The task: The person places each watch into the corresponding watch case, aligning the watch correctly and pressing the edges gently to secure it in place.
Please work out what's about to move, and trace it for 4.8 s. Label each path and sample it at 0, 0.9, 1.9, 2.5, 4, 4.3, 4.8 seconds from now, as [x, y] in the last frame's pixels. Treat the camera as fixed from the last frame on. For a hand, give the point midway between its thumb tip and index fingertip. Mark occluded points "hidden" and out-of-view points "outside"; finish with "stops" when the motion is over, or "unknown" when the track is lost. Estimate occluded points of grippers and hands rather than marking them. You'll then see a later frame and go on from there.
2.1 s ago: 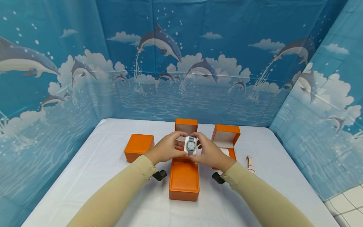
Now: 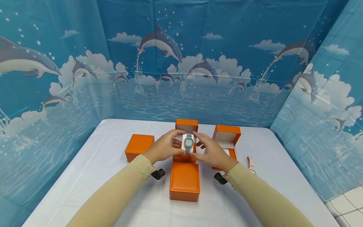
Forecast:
right hand: [197, 143] [195, 144] [194, 149] stops

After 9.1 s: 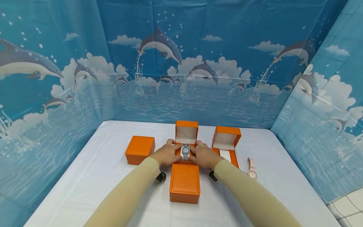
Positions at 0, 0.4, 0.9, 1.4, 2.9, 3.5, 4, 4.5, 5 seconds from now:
left hand: [189, 150] [189, 151] [189, 150] [189, 150] [181, 124] [185, 121] [185, 123] stops
right hand: [193, 152] [194, 152] [194, 152] [194, 151] [204, 123] [201, 122] stops

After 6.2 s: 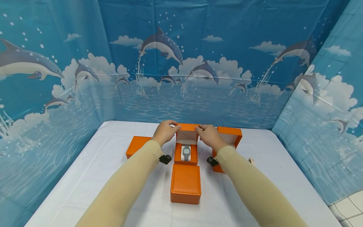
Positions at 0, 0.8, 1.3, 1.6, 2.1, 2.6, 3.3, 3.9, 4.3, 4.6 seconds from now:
pink round-faced watch: [252, 161] [252, 161] [252, 161] [252, 161] [252, 161] [252, 161] [252, 161] [252, 161] [252, 161] [262, 177]
left hand: [185, 126] [186, 130] [185, 134] [185, 137] [184, 145] [183, 155] [183, 153] [201, 143] [217, 146] [225, 150]
right hand: [202, 126] [202, 130] [202, 134] [201, 137] [201, 145] [200, 154] [222, 151] [260, 171] [260, 176] [259, 177]

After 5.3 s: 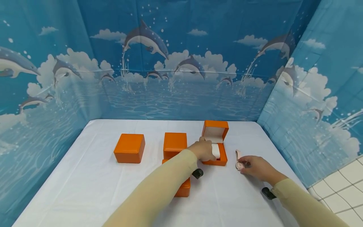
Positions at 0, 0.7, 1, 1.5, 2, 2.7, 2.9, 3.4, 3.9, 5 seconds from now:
pink round-faced watch: [239, 166] [240, 166] [241, 166] [242, 168] [244, 168] [244, 165] [244, 164] [243, 160] [238, 150] [212, 143]
white watch cushion: [215, 151] [216, 151] [216, 152] [217, 153] [218, 153] [219, 150] [219, 149] [219, 147] [212, 143] [198, 142]
left hand: [218, 153] [217, 154] [216, 153] [217, 153] [217, 153] [219, 151] [220, 150] [221, 146] [215, 142] [203, 142]
right hand: [244, 167] [244, 167] [244, 167] [244, 168] [245, 168] [243, 166] [243, 165] [244, 160] [241, 152] [218, 142]

